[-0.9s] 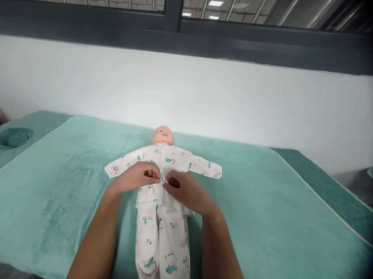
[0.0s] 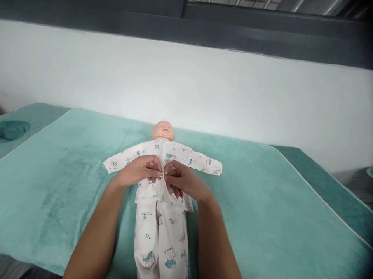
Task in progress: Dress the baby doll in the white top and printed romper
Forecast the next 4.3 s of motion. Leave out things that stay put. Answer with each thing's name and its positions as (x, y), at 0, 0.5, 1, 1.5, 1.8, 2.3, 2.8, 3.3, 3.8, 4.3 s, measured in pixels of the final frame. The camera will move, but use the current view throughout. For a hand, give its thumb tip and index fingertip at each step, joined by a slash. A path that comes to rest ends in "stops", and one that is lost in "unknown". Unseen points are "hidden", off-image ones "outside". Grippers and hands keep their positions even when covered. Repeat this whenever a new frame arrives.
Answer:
left hand: (164, 173)/(159, 173) (165, 174)/(161, 171) (159, 175)/(159, 171) (155, 162)/(157, 165) (135, 158)/(138, 152) (117, 163)/(110, 154) (111, 163)/(107, 158) (108, 154)/(110, 147) (98, 157)/(104, 148) (115, 159)/(113, 148)
right hand: (162, 176)/(164, 174) (161, 180)/(163, 173) (162, 178)/(163, 172) (184, 155)/(182, 152) (174, 159)/(174, 150) (214, 169)/(221, 165) (214, 168)/(213, 162) (214, 169)/(212, 163) (214, 169)/(212, 164) (216, 169)/(215, 165)

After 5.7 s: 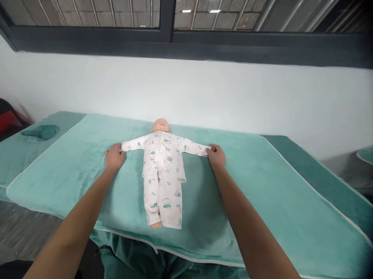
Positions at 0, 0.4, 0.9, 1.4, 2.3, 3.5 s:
printed long-sleeved baby top: (163, 152) (164, 151) (162, 154) (156, 156) stops
left hand: (121, 151)/(122, 144) (121, 151)/(121, 144) (118, 156)/(120, 147) (142, 176)/(144, 173) (142, 216)/(149, 208) (140, 222)/(147, 212)
right hand: (208, 149)/(210, 146) (211, 149)/(211, 144) (190, 162)/(190, 156) (180, 189)/(178, 186) (180, 217)/(178, 208) (154, 220)/(148, 219)

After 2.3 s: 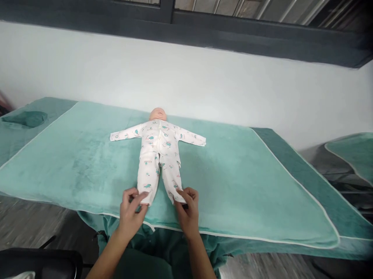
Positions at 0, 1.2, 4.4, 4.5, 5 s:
crumpled white baby garment: hidden hidden hidden (124, 197) (176, 165)
right hand: (177, 199)/(176, 191) (153, 202)/(148, 202) (157, 213)/(152, 197) (159, 202)/(148, 182) (183, 164)/(191, 149)

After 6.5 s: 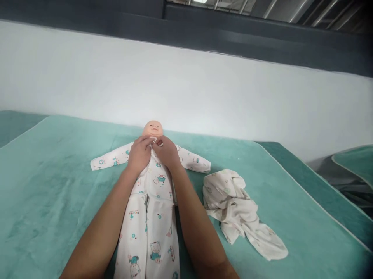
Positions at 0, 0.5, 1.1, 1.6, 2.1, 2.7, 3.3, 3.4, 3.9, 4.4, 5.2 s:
printed long-sleeved baby top: (153, 165) (151, 167) (151, 169) (152, 168) (153, 168) (152, 168) (153, 169) (153, 169) (153, 170) (169, 171) (173, 170)
left hand: (147, 146)/(155, 141) (148, 148)/(155, 147) (149, 157)/(155, 154) (152, 157)/(156, 155) (151, 159)/(155, 155) (152, 172)/(154, 174) (154, 177)/(152, 176) (153, 177)/(152, 176) (154, 163)/(147, 164) (132, 155)/(132, 150) (111, 156)/(119, 147)
right hand: (153, 144)/(156, 146) (160, 142)/(161, 145) (158, 151)/(159, 152) (159, 163)/(159, 154) (159, 161)/(159, 169) (154, 166)/(158, 176) (157, 167)/(157, 175) (157, 167)/(157, 175) (165, 158)/(164, 164) (187, 161)/(186, 160) (193, 160)/(195, 151)

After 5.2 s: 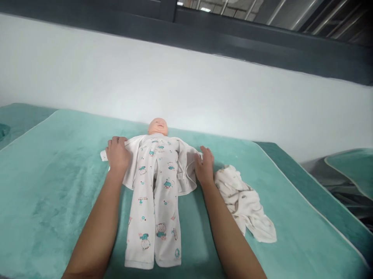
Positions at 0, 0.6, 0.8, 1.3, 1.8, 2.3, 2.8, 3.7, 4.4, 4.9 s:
baby doll: (157, 147) (157, 147) (157, 147) (157, 147) (157, 147) (157, 146) (161, 147) (172, 146) (165, 148) (168, 148)
printed long-sleeved baby top: (178, 163) (174, 163) (174, 164) (174, 164) (175, 163) (168, 157) (142, 163) (145, 164) (138, 166) (151, 166)
left hand: (121, 148)/(127, 141) (142, 142)/(143, 136) (136, 141)/(139, 140) (143, 141)/(145, 137) (130, 141)/(132, 140) (132, 141)/(133, 141) (128, 141)/(130, 141) (126, 142)/(129, 138) (130, 146)/(133, 143) (149, 148)/(156, 139)
right hand: (196, 154)/(198, 147) (175, 142)/(170, 139) (181, 143)/(176, 140) (178, 148)/(174, 140) (186, 153)/(179, 142) (137, 145)/(136, 146) (149, 147)/(145, 143) (150, 139)/(147, 137) (154, 139)/(150, 136) (189, 155)/(183, 144)

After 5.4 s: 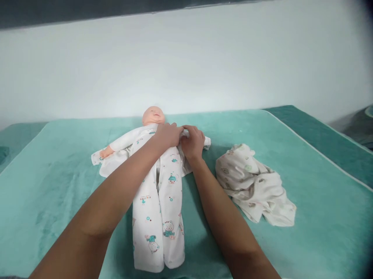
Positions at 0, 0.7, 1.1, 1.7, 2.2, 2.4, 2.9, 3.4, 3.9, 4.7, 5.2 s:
baby doll: (154, 138) (148, 139) (136, 139) (133, 141) (140, 141) stops
printed long-sleeved baby top: (181, 157) (182, 153) (177, 155) (175, 156) (180, 156) (170, 156) stops
printed baby pants: (159, 195) (159, 195) (159, 195) (159, 195) (159, 195) (159, 195) (144, 198) (145, 207) (146, 213) (146, 219) (142, 198)
left hand: (174, 139)/(179, 133) (171, 137)/(174, 134) (157, 134)/(160, 130) (156, 135)/(158, 133) (164, 136)/(166, 131) (160, 135)/(161, 131) (133, 142)/(132, 138) (132, 146)/(133, 155) (123, 169)/(123, 171) (124, 192)/(120, 192) (120, 177)/(121, 177)
right hand: (186, 137)/(182, 128) (187, 134)/(185, 127) (191, 135)/(191, 128) (186, 135)/(187, 131) (199, 125)/(200, 123) (178, 130)/(179, 124) (148, 150)/(148, 138) (149, 156)/(152, 149) (156, 163)/(163, 166) (153, 195)/(160, 175) (162, 172)/(162, 173)

